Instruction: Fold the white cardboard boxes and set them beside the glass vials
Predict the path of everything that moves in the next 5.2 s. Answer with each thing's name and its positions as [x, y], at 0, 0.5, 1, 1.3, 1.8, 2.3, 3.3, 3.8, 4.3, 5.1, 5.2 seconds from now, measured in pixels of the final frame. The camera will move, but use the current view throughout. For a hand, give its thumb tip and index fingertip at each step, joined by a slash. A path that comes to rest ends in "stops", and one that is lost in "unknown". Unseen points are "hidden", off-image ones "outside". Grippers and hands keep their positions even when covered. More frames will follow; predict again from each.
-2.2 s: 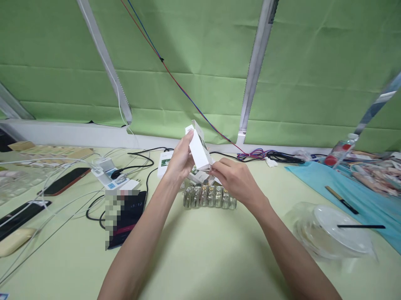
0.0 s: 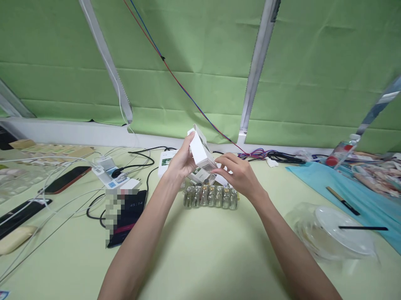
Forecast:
white cardboard box with green picture: [202, 150] [203, 150] [205, 150] [205, 151] [208, 151] [214, 152] [223, 154] [217, 149] [221, 155] [230, 160] [230, 161]
right hand: [213, 170]/[214, 167] [217, 169]/[215, 168] [217, 171]/[219, 171] [212, 174]/[220, 175] [214, 173]/[222, 177] [223, 165]/[223, 160] [237, 154]/[235, 142] [232, 160]/[230, 158] [228, 156]/[227, 150] [237, 160]/[232, 152] [237, 160]/[232, 153]

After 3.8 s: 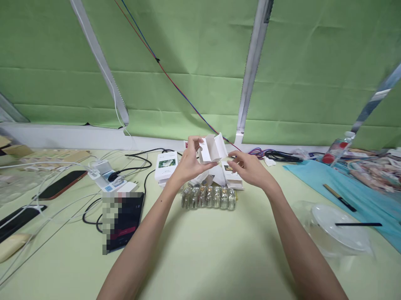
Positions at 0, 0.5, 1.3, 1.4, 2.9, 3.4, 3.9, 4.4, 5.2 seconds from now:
white cardboard box with green picture: [212, 150] [217, 155] [226, 161] [226, 161] [167, 149] [166, 155] [200, 155] [248, 169] [246, 177]
left hand: [218, 165]/[203, 145] [222, 170]/[210, 150] [226, 179]/[225, 147] [229, 182]/[225, 145] [230, 237]/[227, 224] [229, 241]/[231, 223] [236, 239]/[223, 227] [238, 241]/[227, 228] [236, 236]/[224, 225]
right hand: [228, 161]/[227, 159] [224, 156]/[222, 151] [233, 160]/[228, 153] [233, 160]/[229, 153] [172, 152]/[161, 150] [172, 165]/[166, 164] [205, 154]/[202, 154] [258, 173]/[252, 167] [256, 190]/[247, 179]

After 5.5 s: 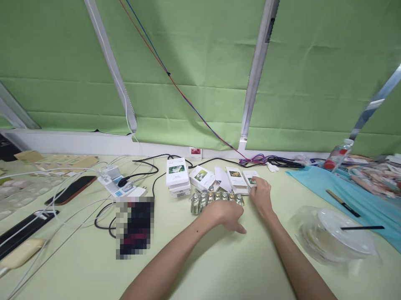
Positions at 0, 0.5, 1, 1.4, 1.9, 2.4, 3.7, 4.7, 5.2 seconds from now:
white cardboard box with green picture: [251, 180] [260, 175] stops
white cardboard box with yellow picture: [237, 178] [237, 178] [233, 174] [235, 174] [230, 166] [227, 165] [225, 156] [228, 152] [229, 152]
left hand: [247, 235]/[234, 225] [243, 226]/[231, 219] [235, 211]/[225, 206] [231, 199]/[227, 194] [228, 181]/[226, 162] [228, 180]/[230, 167] [224, 164]/[221, 153] [224, 165]/[222, 150] [225, 164]/[223, 149]
right hand: [256, 188]/[249, 181] [236, 175]/[239, 170] [230, 179]/[236, 172] [233, 176]/[238, 169] [228, 168]/[231, 159] [225, 168]/[229, 159] [232, 162]/[226, 154] [233, 162]/[229, 153] [234, 163]/[230, 154]

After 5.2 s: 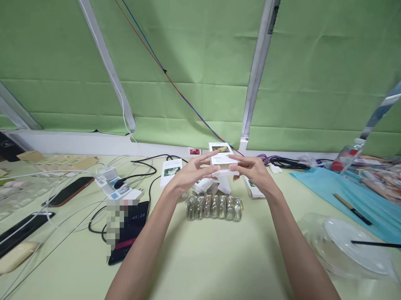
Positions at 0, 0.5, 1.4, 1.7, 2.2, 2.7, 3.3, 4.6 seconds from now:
white cardboard box with yellow picture: [222, 157] [222, 156] [219, 152] stops

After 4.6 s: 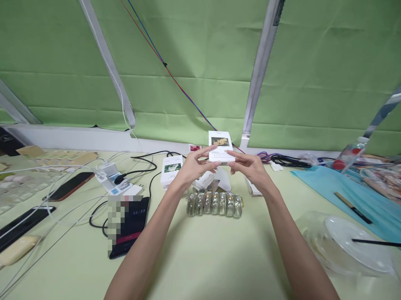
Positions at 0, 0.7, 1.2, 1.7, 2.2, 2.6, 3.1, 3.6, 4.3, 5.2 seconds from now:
white cardboard box with yellow picture: [221, 148] [221, 148] [221, 148] [221, 148] [222, 148] [221, 148] [221, 148] [225, 153] [232, 161] [240, 171]
left hand: [222, 163]/[219, 146] [222, 162]/[218, 146] [222, 162]/[219, 146] [223, 162]/[219, 147] [223, 162]/[219, 147] [223, 162]/[219, 147] [222, 163]/[218, 148] [225, 167]/[224, 154] [231, 179]/[229, 149] [218, 178]/[219, 172]
right hand: [229, 163]/[226, 152] [228, 164]/[225, 152] [228, 164]/[225, 152] [229, 163]/[225, 152] [229, 163]/[226, 152] [229, 162]/[226, 152] [230, 162]/[227, 147] [231, 159]/[235, 148] [231, 157]/[243, 147] [235, 177]/[244, 154]

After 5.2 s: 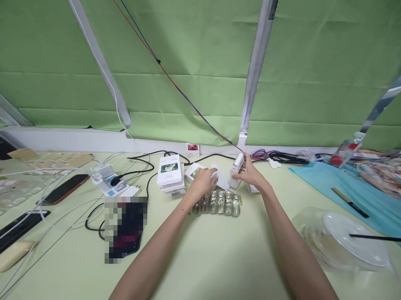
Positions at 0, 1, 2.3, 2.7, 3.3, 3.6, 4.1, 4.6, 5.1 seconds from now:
white cardboard box with yellow picture: [237, 170] [240, 173] [243, 162] stops
plain white folding cardboard piece: [221, 178] [220, 177] [223, 161] [223, 162] [222, 162] [221, 163] [221, 166] [220, 166] [209, 159]
left hand: [216, 178]/[216, 171] [218, 175]/[220, 179] [224, 161]/[228, 160] [227, 166]/[230, 155] [222, 158]/[214, 152] [222, 157]/[212, 151] [215, 158]/[211, 149] [213, 159]/[210, 148] [209, 155]/[207, 148]
right hand: [232, 176]/[241, 152] [240, 178]/[241, 155] [227, 151]/[221, 153] unknown

